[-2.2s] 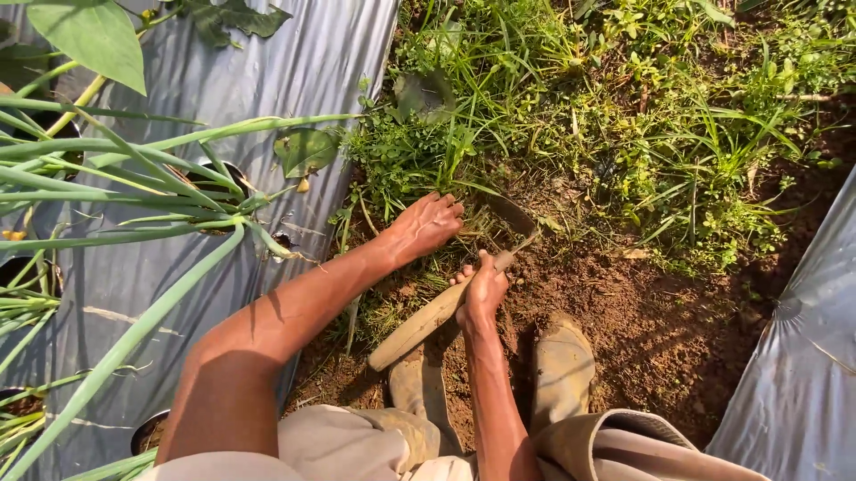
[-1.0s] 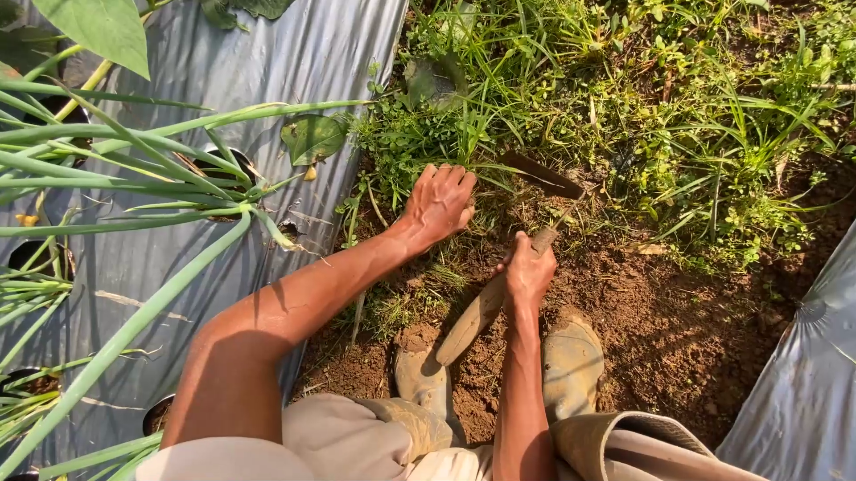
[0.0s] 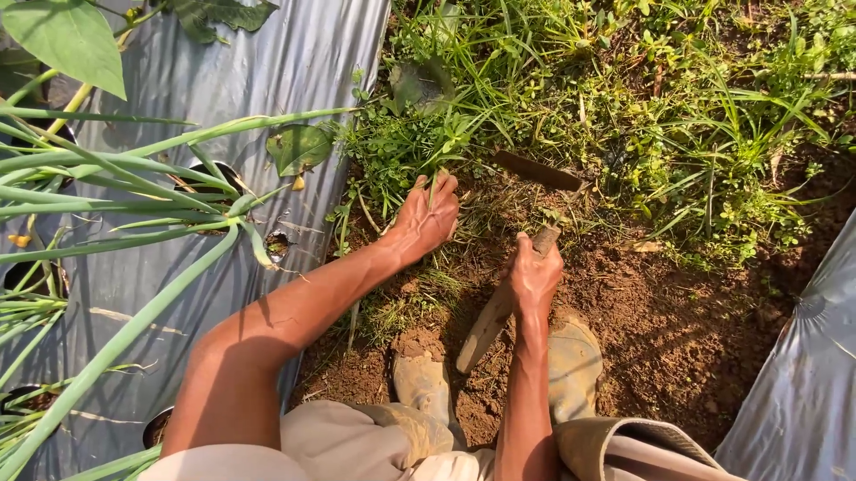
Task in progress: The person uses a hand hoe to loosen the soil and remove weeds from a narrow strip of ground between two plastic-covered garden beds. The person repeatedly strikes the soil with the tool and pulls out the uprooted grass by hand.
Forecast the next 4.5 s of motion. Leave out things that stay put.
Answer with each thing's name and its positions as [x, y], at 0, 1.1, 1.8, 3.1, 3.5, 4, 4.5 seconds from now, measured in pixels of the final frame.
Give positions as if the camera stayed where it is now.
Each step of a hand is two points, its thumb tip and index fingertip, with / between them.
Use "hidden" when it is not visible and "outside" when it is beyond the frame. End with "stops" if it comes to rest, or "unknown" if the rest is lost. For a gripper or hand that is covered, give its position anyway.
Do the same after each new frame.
hand hoe with wooden handle: [527, 263] [519, 267] [524, 269] [470, 289] [458, 294] [509, 279] [477, 261]
clump of grass and weeds: [451, 222] [455, 224] [472, 226] [461, 235] [450, 233] [428, 235] [432, 222]
left hand: [418, 219]/[447, 179] [457, 213]/[457, 207] [457, 213]/[453, 200] [469, 221]/[468, 225] [458, 220]/[453, 212] [429, 205]/[429, 216] [402, 193]/[422, 172]
right hand: [522, 237]/[526, 248] [510, 241]/[517, 248] [515, 245]/[518, 257] [472, 265]/[470, 271] [464, 266]/[464, 274] [513, 247]/[515, 252] [468, 242]/[475, 245]

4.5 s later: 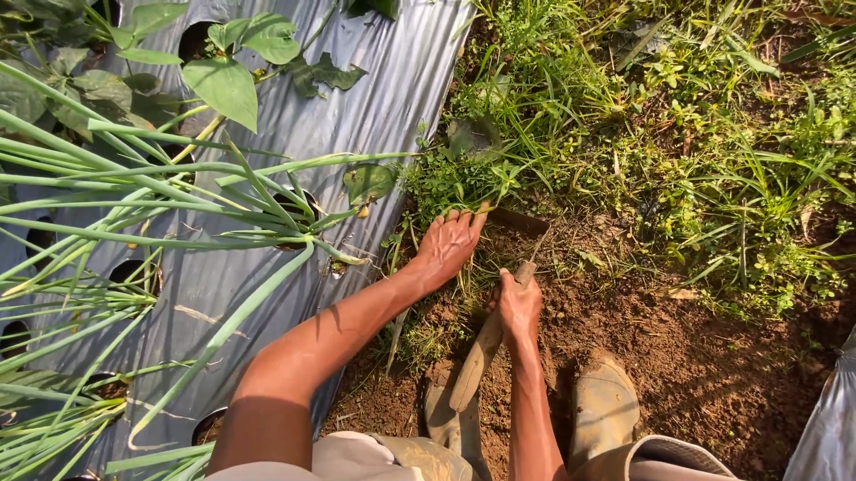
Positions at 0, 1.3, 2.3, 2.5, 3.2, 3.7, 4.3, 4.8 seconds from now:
hand hoe with wooden handle: [511, 294] [557, 283] [533, 293] [529, 294] [526, 290] [518, 298] [544, 292] [550, 288]
clump of grass and weeds: [473, 251] [469, 256] [468, 262] [468, 264] [466, 268] [466, 264] [467, 269] [467, 272]
left hand: [449, 224]/[468, 208] [447, 238]/[437, 228] [449, 243]/[445, 229] [455, 250]/[447, 236] [435, 241]/[439, 229] [433, 242]/[442, 227] [436, 240]/[447, 229] [437, 243]/[448, 232]
right hand: [504, 275]/[510, 280] [538, 258]/[542, 266] [523, 273]/[521, 280] [510, 279]/[513, 288] [516, 273]/[518, 282] [505, 285]/[511, 296] [526, 276]/[536, 289] [525, 271]/[533, 280]

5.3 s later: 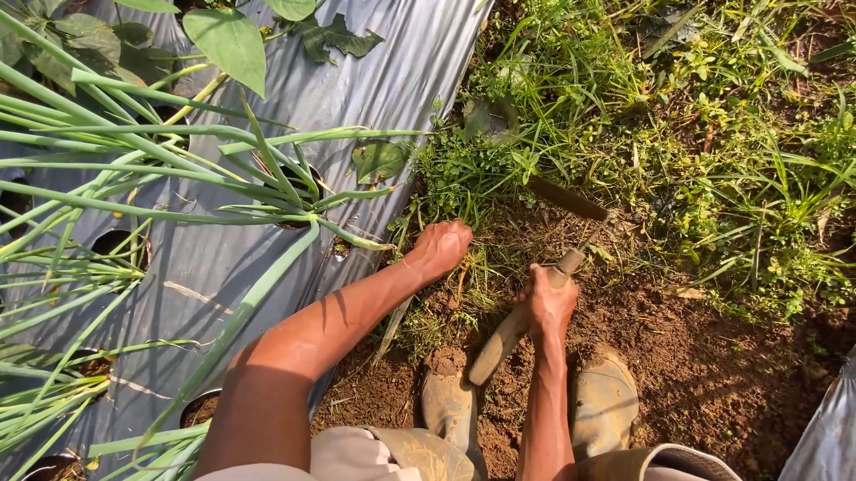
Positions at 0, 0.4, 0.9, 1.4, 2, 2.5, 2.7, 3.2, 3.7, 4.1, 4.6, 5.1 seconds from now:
hand hoe with wooden handle: [550, 283] [554, 282] [521, 300] [526, 301] [537, 289] [575, 294] [539, 307] [561, 307] [552, 297] [529, 305] [545, 285] [530, 282]
clump of grass and weeds: [472, 258] [471, 257] [471, 260] [473, 262] [469, 270] [477, 273] [476, 270] [472, 270] [473, 265] [472, 267] [468, 269] [452, 265]
left hand: [440, 225]/[457, 218] [438, 225]/[455, 220] [435, 225]/[457, 222] [438, 228]/[452, 225] [459, 246]/[453, 242] [456, 242]/[450, 237] [452, 238]/[452, 229] [448, 237]/[456, 225] [446, 226]/[458, 219] [447, 229]/[455, 221] [440, 245]/[443, 233] [426, 249]/[417, 234]
right hand: [528, 268]/[532, 281] [535, 262]/[538, 278] [514, 275]/[514, 288] [506, 283]/[512, 297] [518, 272]/[530, 292] [552, 275]/[555, 292] [525, 288]/[532, 302] [534, 290]/[544, 308] [536, 282]/[543, 299] [508, 292]/[515, 305] [536, 269]/[545, 288] [516, 267]/[517, 280]

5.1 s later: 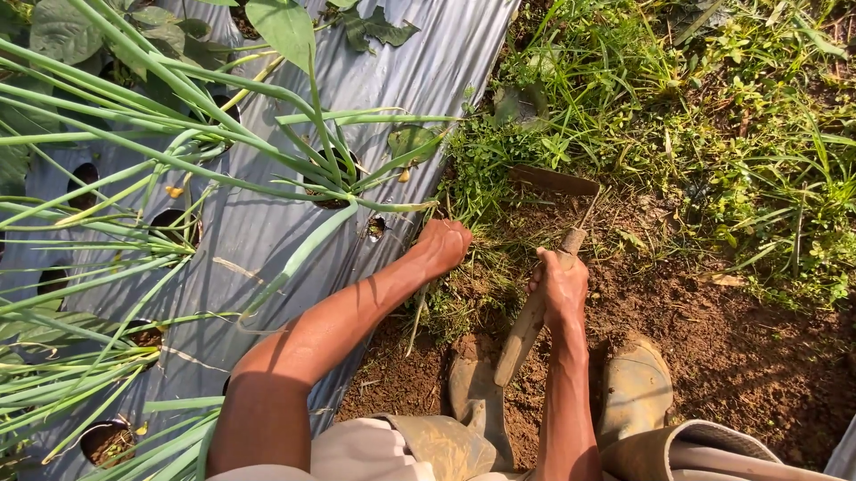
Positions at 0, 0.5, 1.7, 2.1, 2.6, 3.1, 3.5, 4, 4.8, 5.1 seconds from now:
hand hoe with wooden handle: [555, 265] [556, 263] [523, 283] [524, 275] [519, 286] [542, 279] [551, 273] [557, 272] stops
clump of grass and weeds: [476, 254] [474, 256] [469, 258] [468, 258] [470, 255] [473, 260] [469, 245] [463, 242] [477, 252] [471, 245]
left hand: [451, 238]/[442, 223] [454, 244]/[452, 255] [448, 246]/[450, 260] [443, 250]/[450, 260] [450, 242]/[456, 256] [452, 250]/[458, 255] [457, 235]/[455, 228] [431, 206]/[431, 209] [472, 249]/[463, 238] [467, 236]/[453, 212]
right hand: [540, 250]/[541, 263] [532, 249]/[540, 268] [508, 272]/[516, 276] [508, 268]/[513, 274] [494, 281]/[503, 284] [518, 264]/[530, 273] [534, 258]/[548, 273] [541, 258]/[551, 273] stops

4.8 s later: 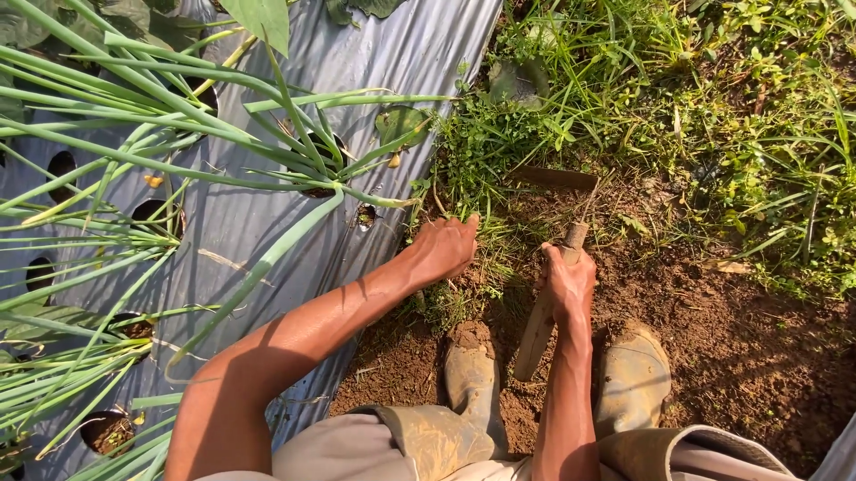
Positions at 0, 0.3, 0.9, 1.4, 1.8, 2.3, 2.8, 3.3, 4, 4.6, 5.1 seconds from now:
hand hoe with wooden handle: [562, 262] [564, 263] [560, 259] [561, 257] [555, 256] [551, 250] [547, 257] [563, 263] [562, 269] [554, 264] [542, 278]
left hand: [470, 242]/[461, 230] [464, 228]/[450, 202] [480, 220]/[487, 202] [471, 231]/[472, 237] [471, 242]/[472, 248] [473, 231]/[471, 245] [483, 258]/[477, 265] [483, 246]/[480, 241] [475, 227]/[477, 234] [475, 231]/[478, 240] [476, 236]/[476, 244]
right hand: [548, 243]/[559, 263] [548, 246]/[557, 265] [542, 244]/[542, 262] [530, 244]/[537, 264] [531, 238]/[534, 258] [524, 242]/[531, 261] [524, 249]/[532, 265] [541, 249]/[547, 266] [543, 251]/[551, 266] [529, 251]/[537, 267] [524, 255]/[536, 271]

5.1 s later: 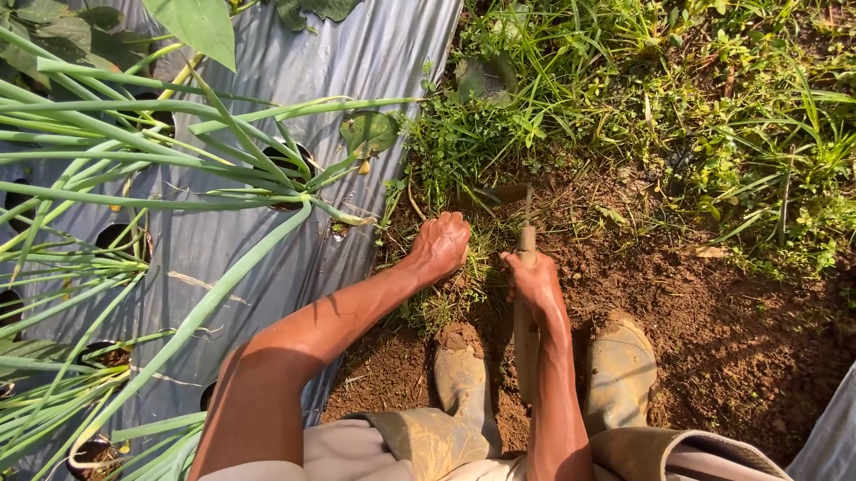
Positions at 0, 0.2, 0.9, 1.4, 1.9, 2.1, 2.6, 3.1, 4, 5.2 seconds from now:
hand hoe with wooden handle: [527, 274] [548, 261] [538, 270] [532, 263] [559, 253] [547, 257] [525, 281] [534, 270] [574, 263] [537, 280]
clump of grass and weeds: [468, 254] [469, 255] [475, 252] [472, 244] [461, 245] [445, 250] [435, 258] [423, 266] [440, 259] [440, 259]
left hand: [458, 235]/[459, 243] [459, 233]/[463, 241] [456, 242]/[454, 243] [462, 244]/[455, 234] [486, 225]/[477, 216] [477, 220]/[477, 223] [472, 226]/[476, 224] [469, 231]/[471, 225] [514, 237]/[512, 210] [507, 231]/[515, 228]
right hand: [508, 252]/[521, 267] [524, 243]/[539, 258] [522, 250]/[530, 269] [520, 251]/[526, 265] [543, 242]/[546, 252] [535, 247]/[541, 256] [511, 263]/[520, 268] [517, 257]/[529, 266] [564, 244]/[566, 252] [525, 269]/[526, 273]

